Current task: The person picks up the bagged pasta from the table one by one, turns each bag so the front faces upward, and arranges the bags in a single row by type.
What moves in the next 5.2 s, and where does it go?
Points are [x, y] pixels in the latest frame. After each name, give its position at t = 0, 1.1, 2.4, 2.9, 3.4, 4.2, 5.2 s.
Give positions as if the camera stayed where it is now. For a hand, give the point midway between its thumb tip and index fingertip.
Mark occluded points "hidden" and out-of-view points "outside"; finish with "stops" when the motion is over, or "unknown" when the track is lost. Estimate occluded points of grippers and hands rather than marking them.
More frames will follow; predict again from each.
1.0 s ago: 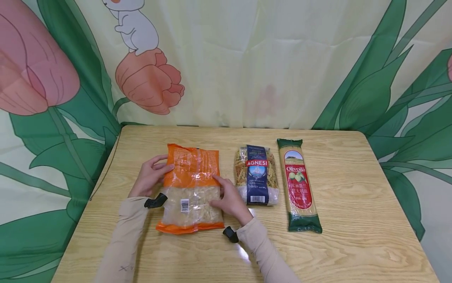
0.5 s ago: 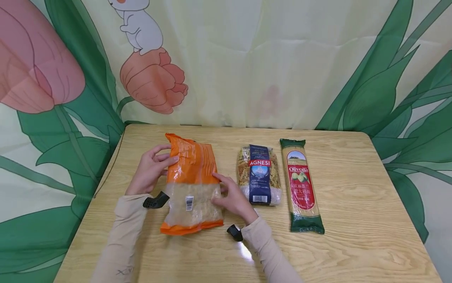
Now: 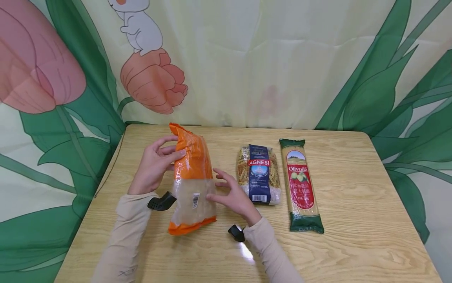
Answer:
orange and clear pasta bag: [192, 181] [201, 174] [213, 168] [211, 169] [212, 171] [208, 170] [205, 169]
left hand: [184, 145] [199, 140] [212, 147] [193, 147] [205, 155] [195, 151] [185, 146]
right hand: [212, 182] [209, 174] [223, 171] [226, 173] [227, 173] [232, 172] [229, 179]

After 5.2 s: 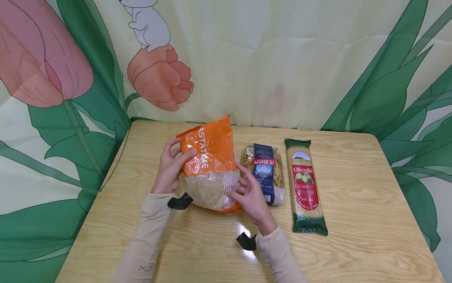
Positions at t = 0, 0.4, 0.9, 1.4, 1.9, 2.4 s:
orange and clear pasta bag: [210, 167] [210, 170] [207, 171] [203, 171] [202, 170] [200, 170]
left hand: [190, 144] [184, 144] [180, 146] stops
right hand: [233, 178] [234, 181] [235, 182] [229, 187] [228, 190] [223, 189]

